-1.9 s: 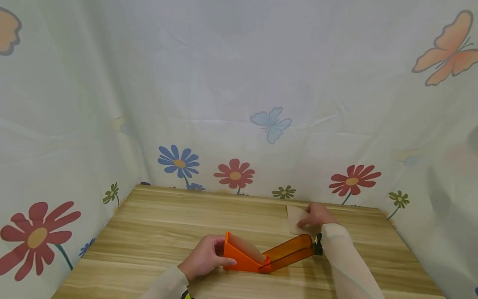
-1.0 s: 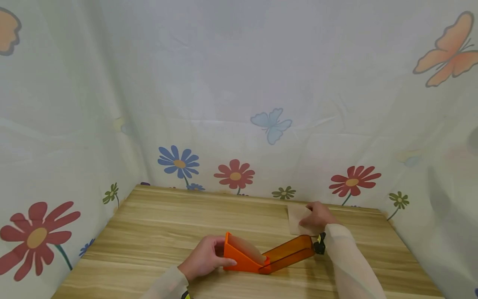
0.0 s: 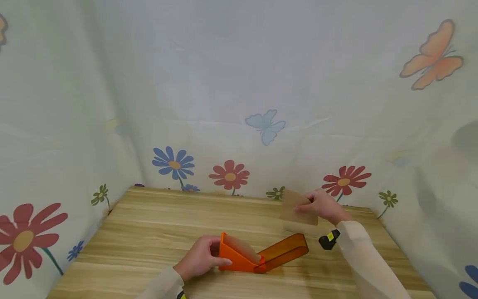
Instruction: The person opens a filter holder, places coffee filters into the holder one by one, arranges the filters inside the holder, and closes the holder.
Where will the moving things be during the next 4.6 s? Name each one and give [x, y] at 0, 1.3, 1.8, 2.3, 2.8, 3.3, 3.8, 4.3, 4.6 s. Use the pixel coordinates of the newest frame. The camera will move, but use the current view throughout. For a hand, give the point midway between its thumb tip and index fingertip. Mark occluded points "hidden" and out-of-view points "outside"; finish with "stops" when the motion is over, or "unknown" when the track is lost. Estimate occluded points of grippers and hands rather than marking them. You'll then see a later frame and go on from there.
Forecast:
brown paper coffee filter: [295, 208] [265, 214] [258, 222] [254, 229] [247, 234] [241, 238] [239, 240] [239, 242] [239, 244]
right hand: [299, 208] [272, 214] [267, 223] [264, 229] [257, 235] [256, 239] [250, 244] [247, 246] [247, 249]

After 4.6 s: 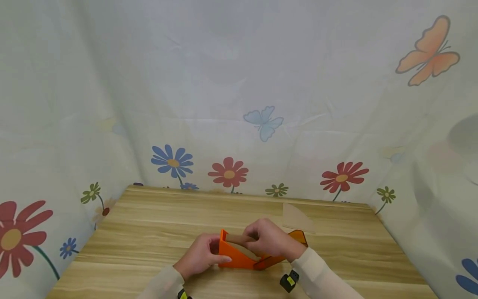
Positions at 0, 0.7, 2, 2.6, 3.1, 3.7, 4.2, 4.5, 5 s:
right hand: [247, 245] [251, 254] [268, 215] [290, 197] [297, 210] [297, 212] [298, 212] stops

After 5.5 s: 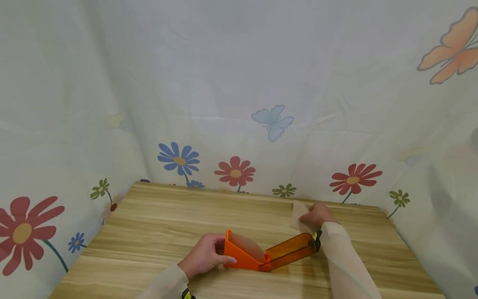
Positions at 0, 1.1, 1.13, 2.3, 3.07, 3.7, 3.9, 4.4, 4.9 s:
brown paper coffee filter: [300, 218] [304, 218] [304, 218] [298, 203] [280, 209] [267, 218] [265, 221] [262, 223] [259, 228]
right hand: [306, 215] [307, 215] [307, 214] [310, 203] [294, 209] [281, 218] [279, 220] [274, 223] [265, 227]

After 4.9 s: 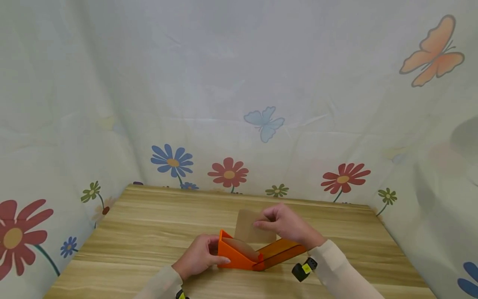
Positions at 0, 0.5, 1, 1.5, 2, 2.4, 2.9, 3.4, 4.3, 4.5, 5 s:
brown paper coffee filter: [252, 227] [247, 233] [243, 237] [241, 238] [239, 239] [238, 242] [238, 242] [237, 247] [236, 246] [237, 247] hidden
right hand: [258, 225] [253, 232] [248, 236] [246, 235] [246, 241] [244, 243] [245, 244] [244, 249] [243, 248] [245, 245] [273, 231]

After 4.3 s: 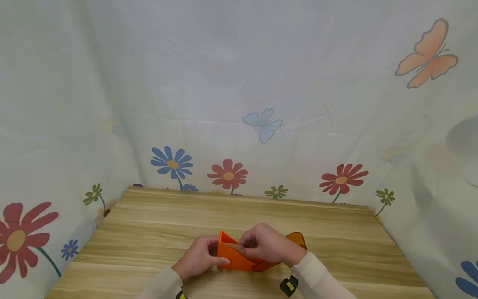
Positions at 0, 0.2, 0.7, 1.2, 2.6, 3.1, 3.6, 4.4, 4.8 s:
right hand: [242, 250] [245, 246] [272, 232] [291, 238] [269, 234] [255, 235] [247, 236] [237, 238] [237, 240]

